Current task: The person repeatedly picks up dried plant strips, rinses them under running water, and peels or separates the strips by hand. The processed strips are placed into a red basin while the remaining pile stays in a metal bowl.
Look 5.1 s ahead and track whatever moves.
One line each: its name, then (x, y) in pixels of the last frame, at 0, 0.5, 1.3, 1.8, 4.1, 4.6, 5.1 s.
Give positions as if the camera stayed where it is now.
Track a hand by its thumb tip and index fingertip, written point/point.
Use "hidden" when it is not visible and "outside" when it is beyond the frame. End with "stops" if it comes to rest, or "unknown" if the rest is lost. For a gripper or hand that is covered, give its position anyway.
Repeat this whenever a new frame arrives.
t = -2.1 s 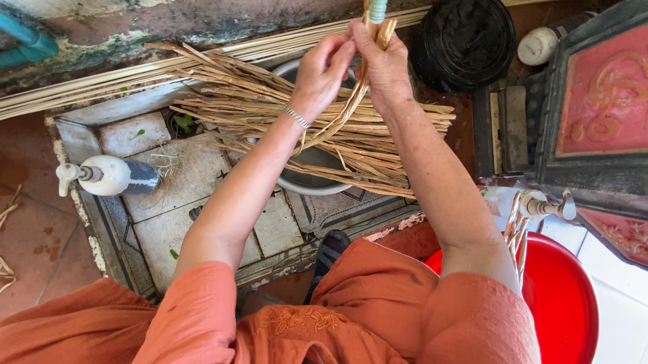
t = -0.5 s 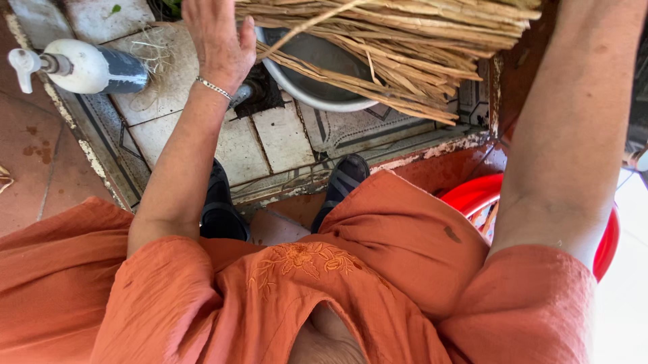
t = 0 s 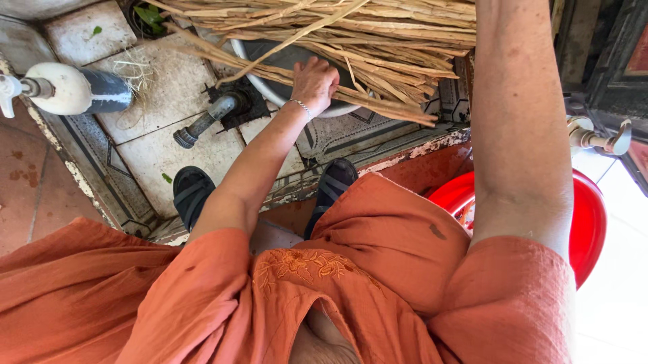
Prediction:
bunch of dried plant strips: hidden hidden outside outside (357, 0) (268, 16) (198, 29)
left hand: (334, 87)/(334, 85) outside outside outside outside unknown

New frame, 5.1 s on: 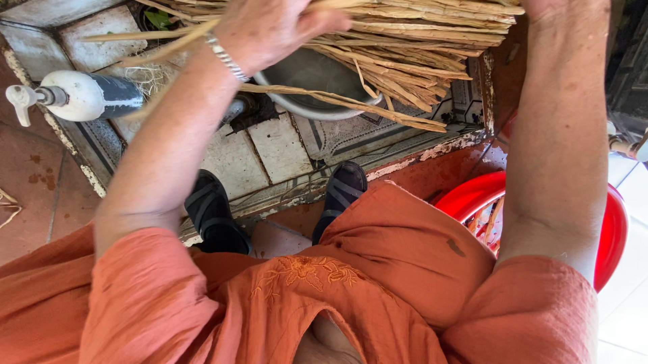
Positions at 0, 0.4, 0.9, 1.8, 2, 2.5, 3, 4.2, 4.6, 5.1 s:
bunch of dried plant strips: (208, 28) (174, 51) (227, 88) (173, 48) outside (376, 15) (572, 200) stops
bunch of dried plant strips: hidden hidden hidden hidden hidden hidden hidden (328, 36) (335, 22) outside
left hand: (342, 29)/(319, 17) (230, 65)/(227, 67) (290, 77)/(292, 67) (272, 70)/(262, 66) (262, 70)/(233, 32) (261, 35)/outside (265, 109)/(283, 92) (298, 52)/(303, 52) (307, 27)/outside outside
right hand: outside (531, 4)/(527, 10) (324, 131)/(311, 107) (333, 115)/(331, 89) (316, 81)/(322, 32) (352, 34)/outside unknown

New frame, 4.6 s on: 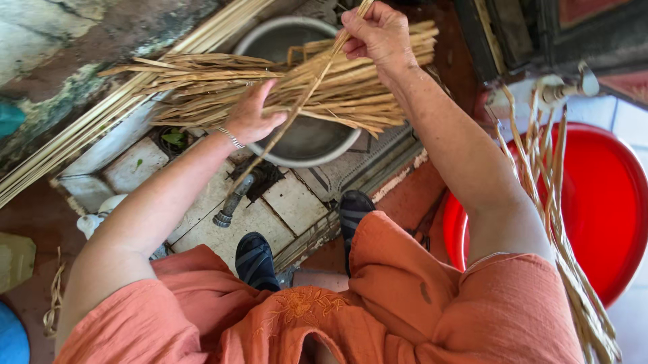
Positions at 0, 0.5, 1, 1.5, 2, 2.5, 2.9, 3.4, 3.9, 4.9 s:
bunch of dried plant strips: (304, 99) (282, 80) (280, 77) (280, 82) (253, 134) (210, 188) (230, 192) (328, 144) (382, 108) (335, 150)
left hand: (286, 110)/(278, 82) (290, 22)/(298, 30) (277, 20)/(288, 26) (287, 20)/(301, 33) (307, 65)/(305, 79) (293, 149)/(294, 151) (324, 142)/(321, 143) (375, 74)/(379, 82) (368, 129)/(368, 138) (305, 156)/(291, 166)
right hand: (347, 12)/(349, 19) outside outside (298, 1)/(291, 8) (313, 44)/(319, 60) (342, 140)/(341, 142) (356, 124)/(354, 128) (380, 46)/(368, 56) outside (402, 88)/(389, 92)

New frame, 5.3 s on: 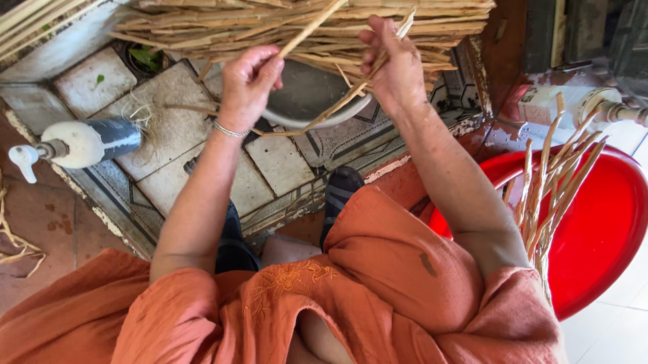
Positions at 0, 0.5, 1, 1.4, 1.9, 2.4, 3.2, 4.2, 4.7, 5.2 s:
bunch of dried plant strips: (329, 111) (334, 102) (345, 93) (345, 101) (345, 124) (351, 106) (388, 77) (347, 104) (328, 101) (366, 106)
left hand: (282, 62)/(283, 53) (345, 48)/(350, 46) (336, 98)/(328, 102) (273, 105)/(266, 108) (258, 100)/(261, 73) (393, 23)/(391, 16) (368, 86)/(359, 89) (288, 110)/(290, 98) (315, 55)/(315, 55) (298, 114)/(306, 107)
right hand: (391, 28)/(375, 23) (357, 33)/(345, 28) unknown

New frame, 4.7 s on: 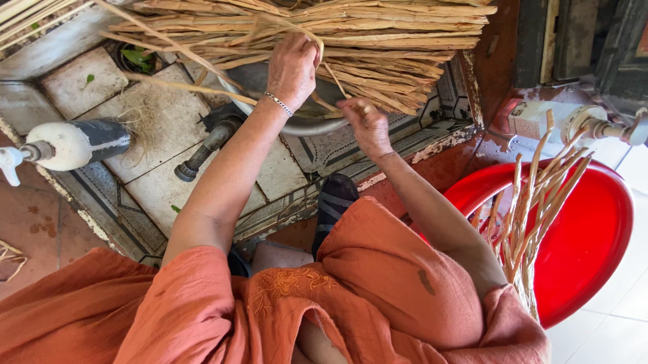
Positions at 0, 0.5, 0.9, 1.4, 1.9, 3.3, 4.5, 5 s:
bunch of dried plant strips: (324, 106) (360, 112) (352, 114) (349, 121) (346, 115) (373, 96) (308, 109) (338, 107)
left hand: (312, 60)/(312, 61) (293, 118)/(302, 111) (243, 105)/(244, 120) (379, 65)/(378, 51) (362, 44)/(367, 38) (361, 109)/(354, 125) (294, 79)/(301, 68) (306, 68)/(316, 66)
right hand: (354, 100)/(345, 101) (442, 63)/(436, 74) (441, 58)/(439, 63) (416, 60)/(419, 59) (419, 48)/(415, 49) (477, 33)/(452, 41) (344, 98)/(341, 94) (412, 53)/(409, 44)

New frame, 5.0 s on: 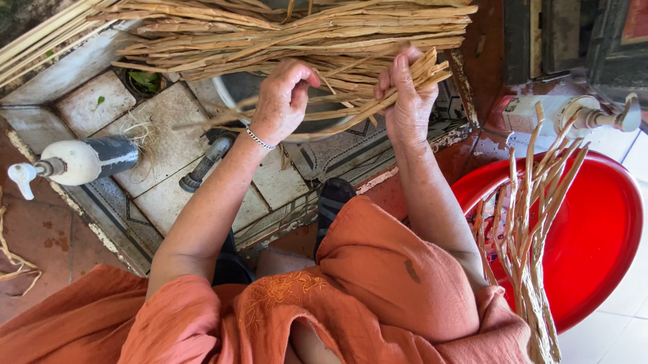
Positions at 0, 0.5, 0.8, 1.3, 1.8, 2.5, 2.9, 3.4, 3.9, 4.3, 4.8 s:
bunch of dried plant strips: (334, 116) (338, 118) (351, 112) (395, 94) (411, 92) (357, 97) (306, 123) (312, 125) (318, 116) (372, 121) (443, 194)
left hand: (302, 81)/(310, 78) (329, 88)/(340, 79) (375, 86)/(374, 91) (323, 127)/(317, 131) (361, 150)/(346, 62) (254, 116)/(247, 112) (276, 119)/(279, 103) (278, 124)/(287, 107) (292, 148)/(290, 90) (302, 126)/(295, 112) (337, 131)/(334, 118)
right hand: (403, 61)/(399, 52) (398, 60)/(396, 59) (414, 56)/(401, 59) (549, 55)/(544, 51) (543, 47)/(521, 33) (455, 76)/(449, 76) (336, 139)/(329, 137) (341, 136)/(330, 127) (364, 101)/(357, 102) (467, 125)/(444, 121) (578, 291)/(569, 286)

